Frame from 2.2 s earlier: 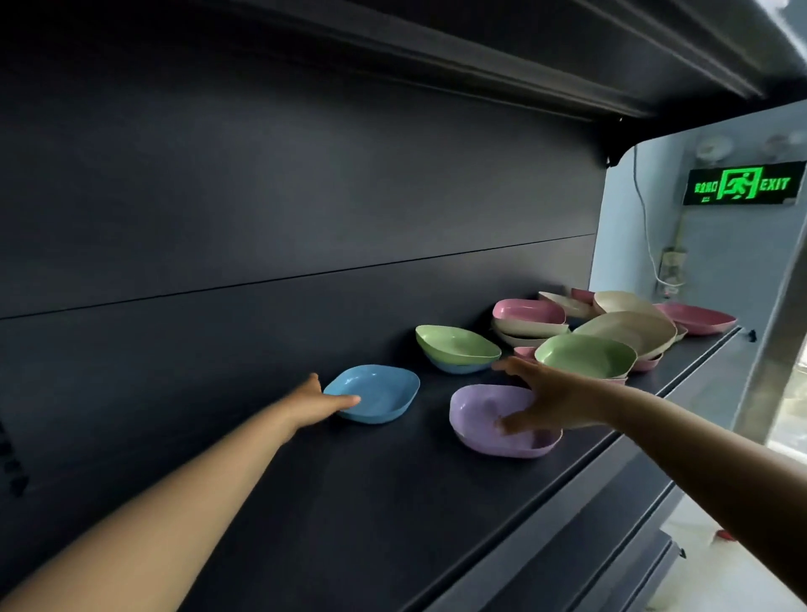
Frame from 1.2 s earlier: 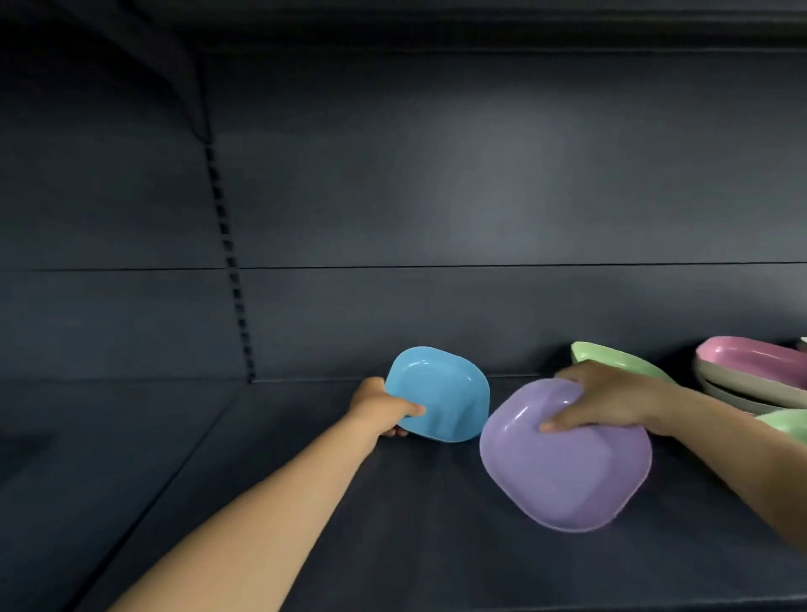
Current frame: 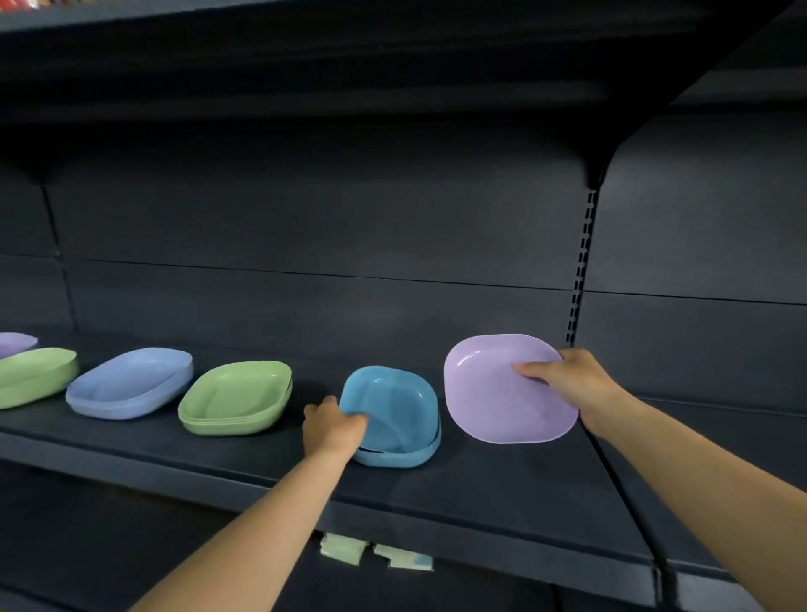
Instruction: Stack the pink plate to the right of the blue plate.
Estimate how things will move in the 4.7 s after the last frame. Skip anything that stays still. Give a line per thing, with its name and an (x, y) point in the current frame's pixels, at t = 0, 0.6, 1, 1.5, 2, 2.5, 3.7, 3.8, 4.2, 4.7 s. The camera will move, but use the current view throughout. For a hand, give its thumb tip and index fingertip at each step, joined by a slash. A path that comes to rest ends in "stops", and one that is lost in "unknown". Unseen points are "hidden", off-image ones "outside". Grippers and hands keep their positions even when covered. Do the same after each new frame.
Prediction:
purple square plate: (509, 389) (330, 352) (130, 346) outside outside outside stops
left hand: (363, 412)/(349, 413) (298, 347)/(293, 346) (115, 336)/(116, 326) outside outside outside (10, 318)/(26, 303) (30, 316)/(48, 297) (168, 362)/(194, 333) (610, 532)/(607, 446)
right hand: (514, 364)/(523, 367) (345, 328)/(345, 324) (159, 329)/(167, 324) outside/(7, 325) outside/(19, 335) outside/(23, 340) (34, 324)/(72, 309) (54, 332)/(97, 311) (172, 402)/(228, 357) outside/(793, 589)

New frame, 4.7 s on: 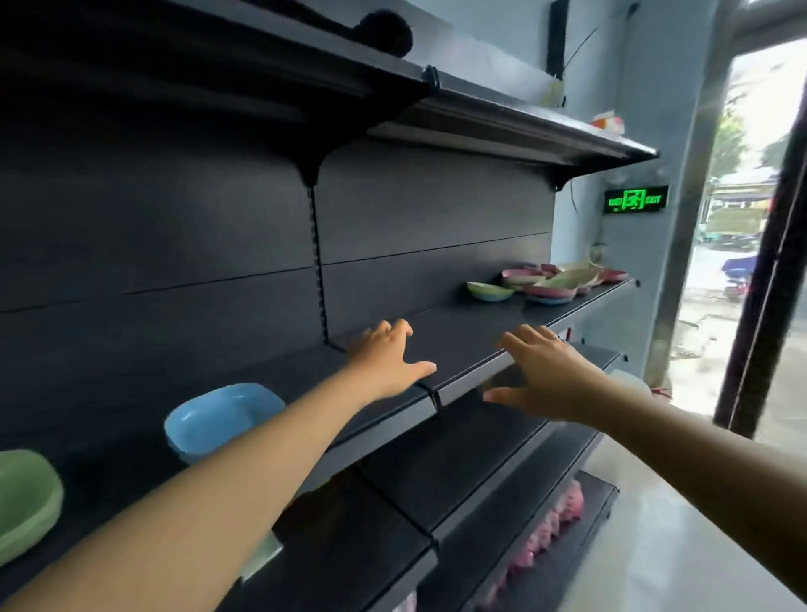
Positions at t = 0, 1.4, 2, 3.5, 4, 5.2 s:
green square plate: (489, 290) (486, 293) (475, 277) (140, 393) outside outside
green square plate: hidden (555, 290) (543, 273) (280, 332) (76, 345) hidden
left hand: (436, 361)/(411, 331) (486, 292)/(479, 294) (478, 287)/(479, 285) (141, 439)/(158, 442) outside unknown
right hand: (477, 393)/(487, 340) (554, 288)/(550, 281) (544, 270)/(541, 274) (266, 332)/(276, 336) (87, 339)/(101, 341) unknown

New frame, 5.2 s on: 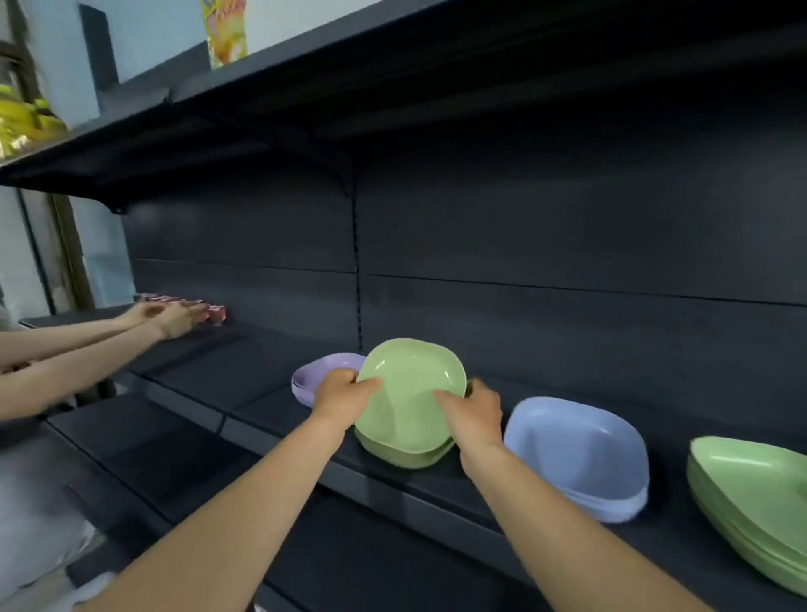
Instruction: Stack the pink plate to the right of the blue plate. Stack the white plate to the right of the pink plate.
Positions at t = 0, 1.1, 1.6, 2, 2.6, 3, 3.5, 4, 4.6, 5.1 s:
green square plate: (410, 395) (406, 412) stops
left hand: (379, 379)/(373, 394) (380, 416)/(398, 377) (379, 417)/(396, 376) (435, 388)/(445, 356) outside unknown
right hand: (436, 391)/(444, 394) (426, 424)/(434, 389) (429, 430)/(436, 391) (511, 400)/(531, 349) unknown

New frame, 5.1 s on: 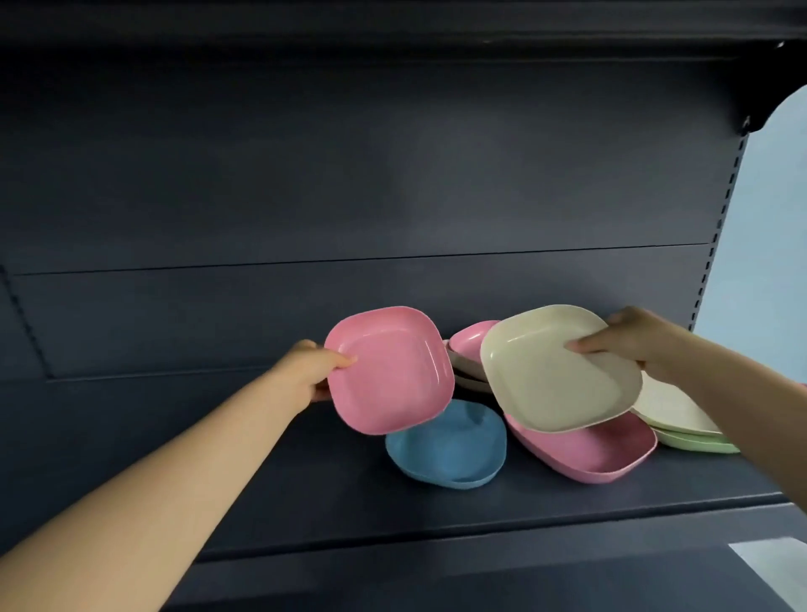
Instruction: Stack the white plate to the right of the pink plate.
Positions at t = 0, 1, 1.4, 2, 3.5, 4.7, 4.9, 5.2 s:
pink square plate: (388, 368) outside outside outside outside (10, 451) (20, 452) (0, 453)
cream square plate: (560, 367) outside outside outside outside stops
left hand: (357, 363)/(342, 358) outside outside outside outside outside outside outside
right hand: (567, 355)/(583, 354) outside outside outside outside (24, 462)/(49, 451) (30, 465)/(65, 453) (19, 464)/(43, 453)

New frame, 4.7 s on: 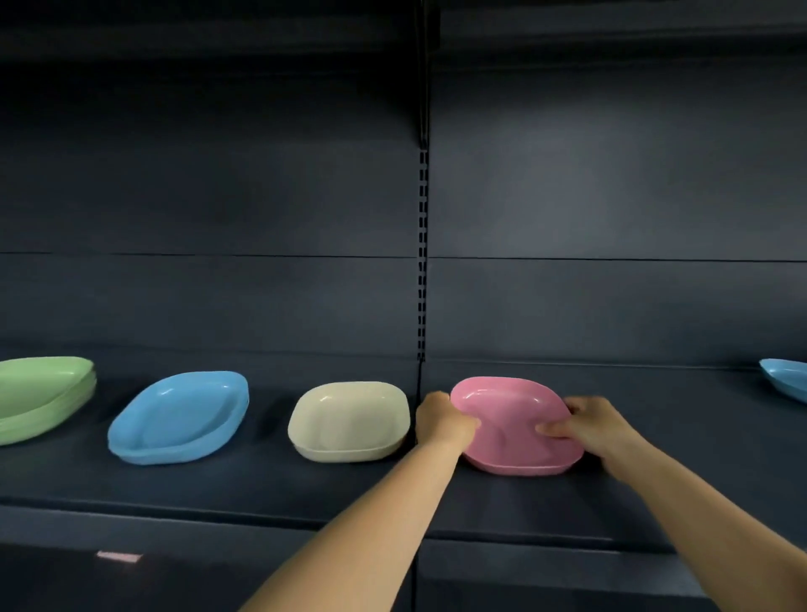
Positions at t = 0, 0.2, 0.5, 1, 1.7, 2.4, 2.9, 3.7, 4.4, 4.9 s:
blue square plate: hidden hidden hidden hidden outside outside outside outside (619, 344) (387, 367)
pink square plate: hidden hidden hidden hidden outside outside outside outside (713, 313) (515, 391)
left hand: (475, 422)/(456, 410) (472, 425)/(451, 412) (474, 422)/(452, 410) (470, 410)/(435, 369) (568, 495)/(527, 416) outside outside/(742, 362) outside/(753, 370) (611, 359)/(569, 345) (386, 382)/(355, 369)
right hand: (538, 436)/(544, 429) (537, 440)/(547, 432) (537, 438)/(547, 430) (529, 407)/(550, 381) (726, 507)/(730, 418) outside outside outside (765, 311)/(759, 310) (542, 395)/(561, 399)

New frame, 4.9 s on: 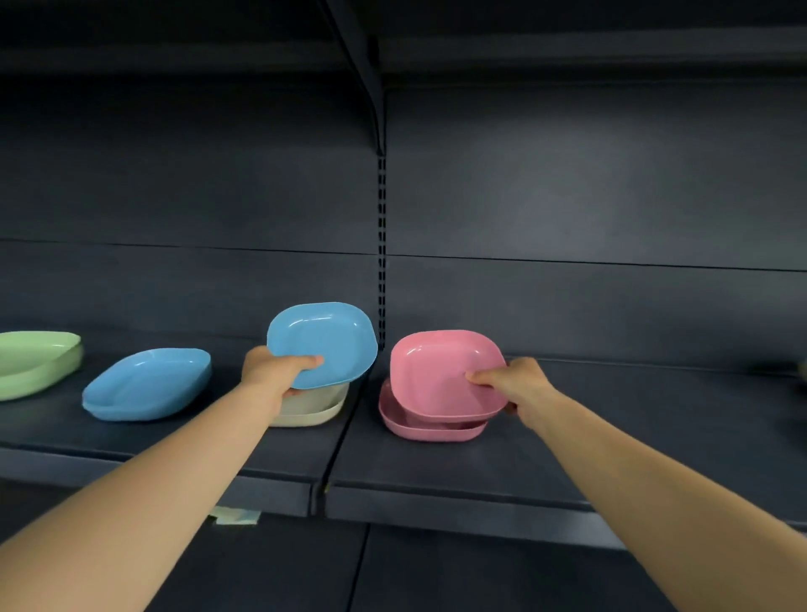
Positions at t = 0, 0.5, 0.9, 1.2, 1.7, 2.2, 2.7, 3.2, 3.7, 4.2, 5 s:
blue square plate: (322, 344) (331, 344) (339, 339) (236, 346) (138, 370) (143, 374) (145, 385) hidden hidden hidden hidden
pink square plate: (449, 375) (439, 400) (445, 405) (445, 405) (445, 405) (445, 405) (445, 405) (445, 405) (445, 405) hidden hidden
left hand: (323, 359)/(300, 347) (334, 360)/(318, 348) (343, 353)/(331, 338) (233, 337)/(227, 334) (146, 372)/(138, 355) (149, 375)/(159, 350) (234, 342)/(257, 305) (574, 391)/(569, 342) outside/(802, 370) outside outside
right hand: (463, 376)/(484, 382) (452, 384)/(489, 389) (362, 338)/(389, 321) (263, 331)/(277, 316) (171, 381)/(169, 350) (171, 387)/(190, 349) (285, 357)/(310, 313) (667, 424)/(678, 355) outside outside outside

